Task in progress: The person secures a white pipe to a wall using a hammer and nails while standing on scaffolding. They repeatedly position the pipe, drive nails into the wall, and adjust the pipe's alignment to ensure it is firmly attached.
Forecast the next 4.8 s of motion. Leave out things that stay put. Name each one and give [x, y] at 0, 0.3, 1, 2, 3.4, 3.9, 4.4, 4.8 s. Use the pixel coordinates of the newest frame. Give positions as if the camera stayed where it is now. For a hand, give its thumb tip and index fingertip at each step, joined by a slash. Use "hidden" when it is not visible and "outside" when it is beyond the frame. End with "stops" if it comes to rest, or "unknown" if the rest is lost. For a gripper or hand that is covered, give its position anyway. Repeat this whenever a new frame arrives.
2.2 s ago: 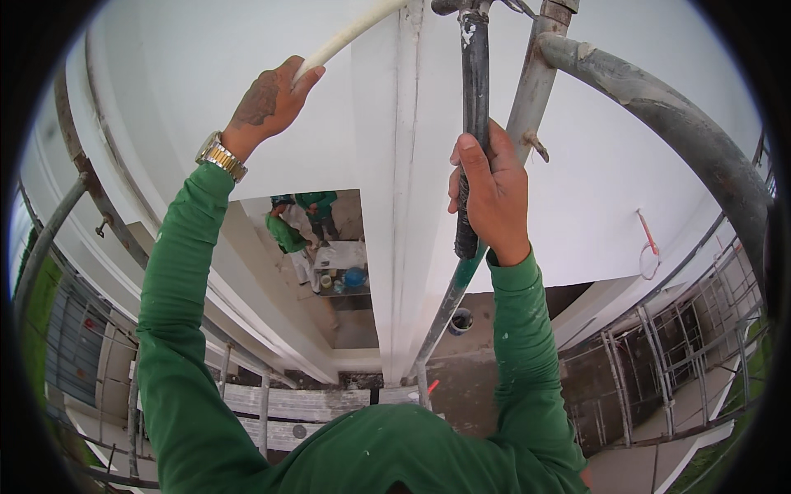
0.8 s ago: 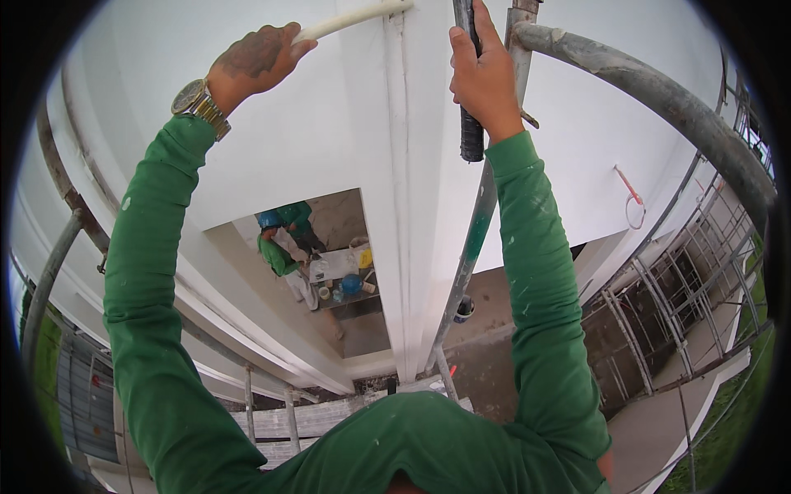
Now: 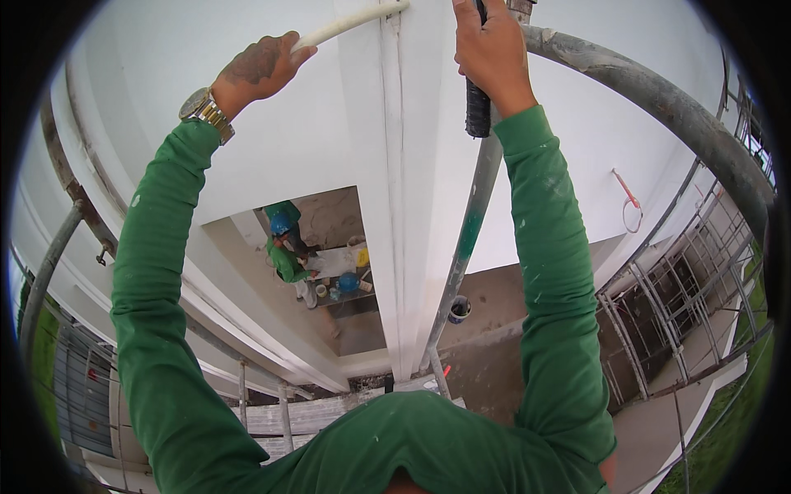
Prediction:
white pipe with nail: [325, 33] [326, 42] [337, 72] [354, 74] [338, 53] [344, 51] stops
black-handled claw hammer: [476, 19] [448, 24] [445, 17] [447, 21] outside outside outside [435, 0]
left hand: [284, 62]/[301, 42] [296, 65]/[307, 47] [337, 90]/[317, 99] [357, 98]/[339, 110] [338, 69]/[319, 77] [341, 68]/[322, 76] stops
right hand: outside [437, 11]/outside [442, 14]/outside [433, 16]/outside outside [433, 3]/outside stops

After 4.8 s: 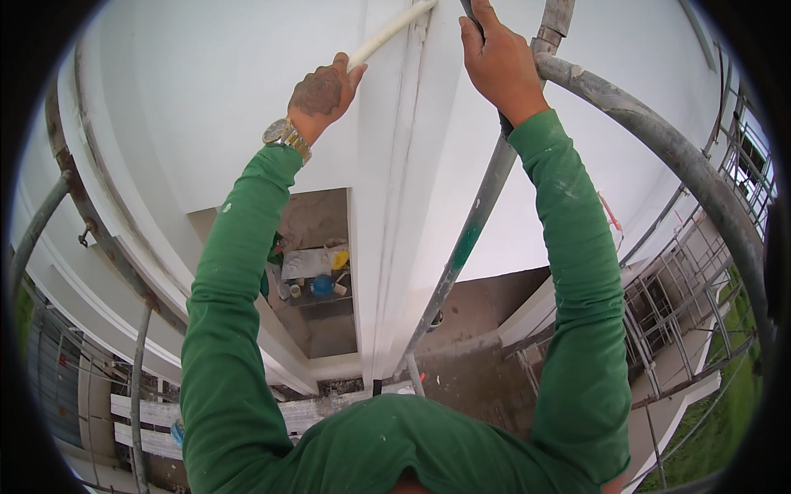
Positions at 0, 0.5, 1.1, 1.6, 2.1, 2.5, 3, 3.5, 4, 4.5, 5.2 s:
white pipe with nail: [365, 52] [341, 47] [334, 55] [331, 7] [358, 13] [375, 18] [377, 25] [378, 22] [386, 23] [392, 24] [375, 23]
black-handled claw hammer: [472, 17] [508, 44] [417, 275] [424, 265] [473, 62] [486, 8] [492, 2] outside outside outside outside
left hand: [362, 68]/[340, 71] [340, 60]/[321, 63] [329, 58]/[326, 88] [340, 17]/[316, 19] [355, 27]/[332, 30] [374, 33]/[351, 41] [376, 38]/[356, 45] [377, 39]/[357, 47] [384, 41]/[365, 46] [393, 38]/[373, 48] [376, 36]/[354, 46]
right hand: [467, 23]/outside [501, 44]/[508, 19] [414, 290]/[419, 263] [422, 279]/[423, 251] [462, 84]/[458, 103] [471, 14]/[490, 34] outside outside/[493, 2] outside outside/[507, 1] outside

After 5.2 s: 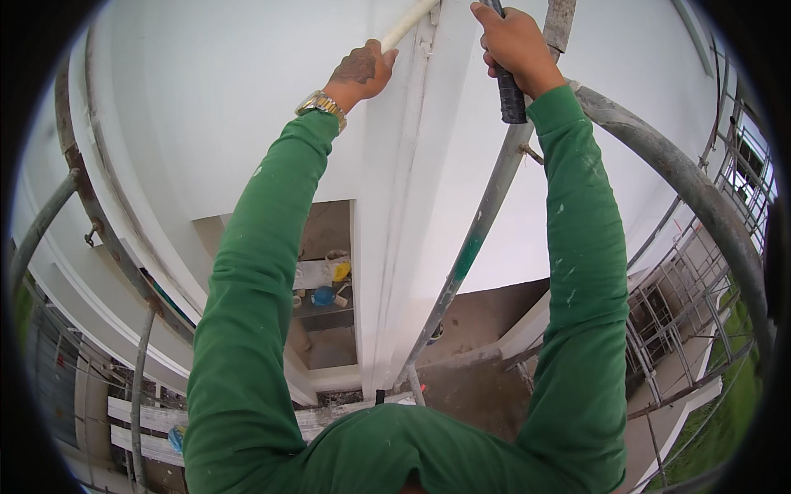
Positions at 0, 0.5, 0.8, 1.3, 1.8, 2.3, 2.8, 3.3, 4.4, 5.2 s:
white pipe with nail: [393, 38] [396, 44] [365, 147] [306, 369] [319, 465] [341, 351] [354, 253] [375, 303] [367, 88] [384, 92]
black-handled claw hammer: [497, 15] [516, 90] [516, 100] [450, 401] [459, 408] [466, 415] [472, 420] [439, 424] [473, 149] [460, 102]
left hand: [393, 52]/[372, 60] [404, 51]/[379, 65] [370, 157]/[351, 169] [304, 394]/[292, 385] [312, 473]/[309, 479] [334, 366]/[331, 361] [351, 269]/[350, 276] [369, 313]/[369, 316] [371, 98]/[358, 103] [384, 107]/[368, 114]
right hand: outside/[495, 17] [482, 17]/[492, 40] [498, 113]/[507, 125] [452, 417]/[456, 419] [445, 487]/[450, 490] [450, 466]/[457, 470] [464, 427]/[468, 433] [434, 434]/[436, 436] [466, 185]/[465, 209] [448, 117]/[468, 137]

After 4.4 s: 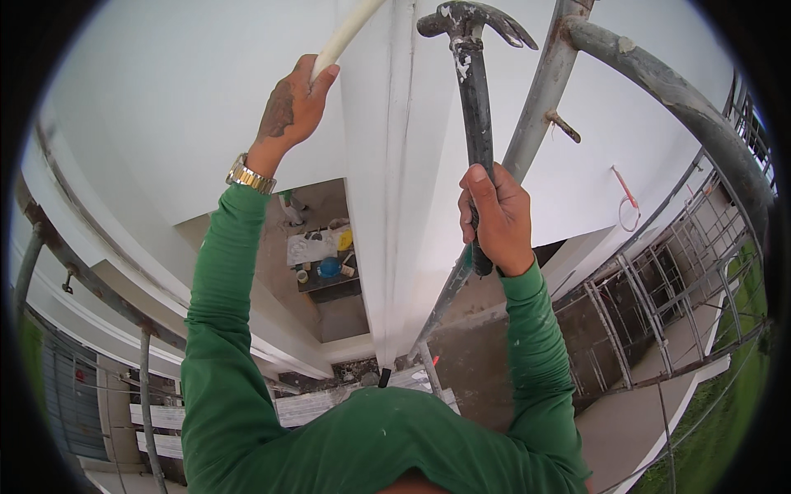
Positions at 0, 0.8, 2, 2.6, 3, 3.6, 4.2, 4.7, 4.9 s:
white pipe with nail: [331, 52] [354, 53] [364, 56] [342, 43] [338, 121] [354, 304] [346, 237] [319, 384] [321, 372]
black-handled claw hammer: [477, 117] [455, 55] [448, 22] [506, 109] [479, 162] [428, 389] [437, 422] [437, 434] [446, 423]
left hand: [337, 63]/[323, 71] [356, 71]/[339, 82] [370, 77]/[352, 84] [347, 50]/[338, 58] [340, 136]/[325, 126] [351, 315]/[350, 307] [343, 254]/[351, 250] [318, 398]/[315, 400] [288, 421]/[283, 422]
right hand: [471, 167]/[469, 194] [440, 78]/[469, 101] [407, 60]/[457, 73] [475, 139]/[510, 92] [457, 198]/[464, 192] [430, 404]/[436, 405] [434, 437]/[436, 444] [431, 442]/[439, 449] [437, 435]/[443, 444]

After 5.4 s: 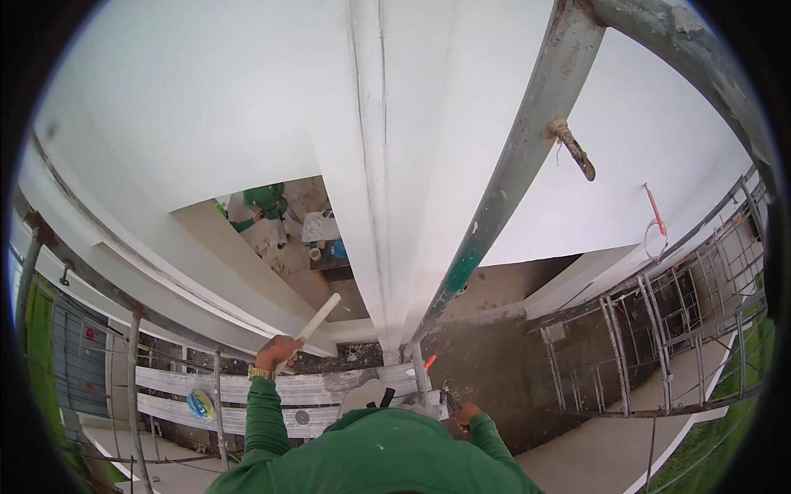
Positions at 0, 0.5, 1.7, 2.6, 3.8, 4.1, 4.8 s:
white pipe with nail: [310, 326] [231, 93] [264, 64] [302, 67] [241, 33] [250, 26] [263, 23]
black-handled claw hammer: [454, 409] [402, 359] [400, 39] [413, 14] [471, 142] [451, 110] [456, 36]
left hand: [302, 340]/[299, 350] [234, 117]/[228, 105] [264, 84]/[251, 74] [301, 91]/[293, 87] [247, 45]/[238, 32] [253, 34]/[244, 24] [254, 38]/[244, 23]
right hand: [449, 415]/[458, 424] [408, 376]/[415, 377] [394, 85]/[422, 106] [401, 79]/[449, 108] [471, 179]/[454, 183] [447, 143]/[441, 131] [432, 77]/[478, 33]

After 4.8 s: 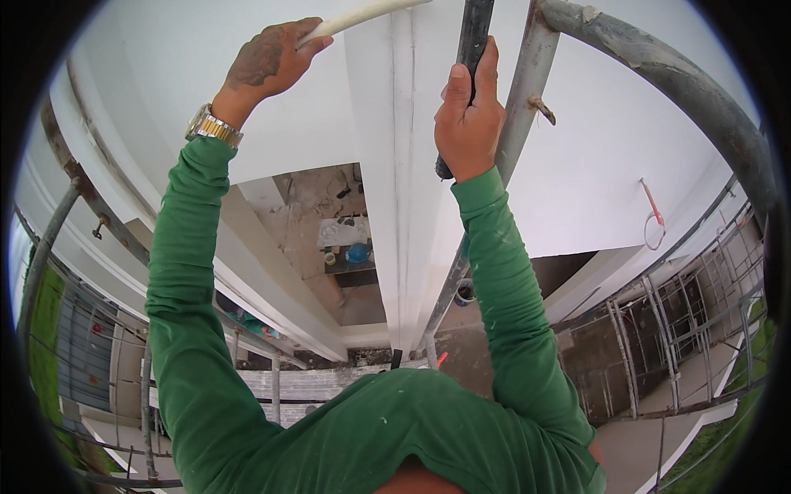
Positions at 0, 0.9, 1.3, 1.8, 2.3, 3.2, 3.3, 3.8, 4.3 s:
black-handled claw hammer: [471, 47] [473, 56] [468, 56] [458, 56] [472, 59] [480, 3] outside [447, 33] [468, 29]
right hand: [456, 71]/[485, 45] [445, 89]/[478, 56] [442, 82]/[475, 50] [450, 73]/[478, 40] [463, 81]/[487, 51] [466, 34]/outside [467, 38]/outside [452, 53]/[470, 15] [464, 39]/[476, 3]

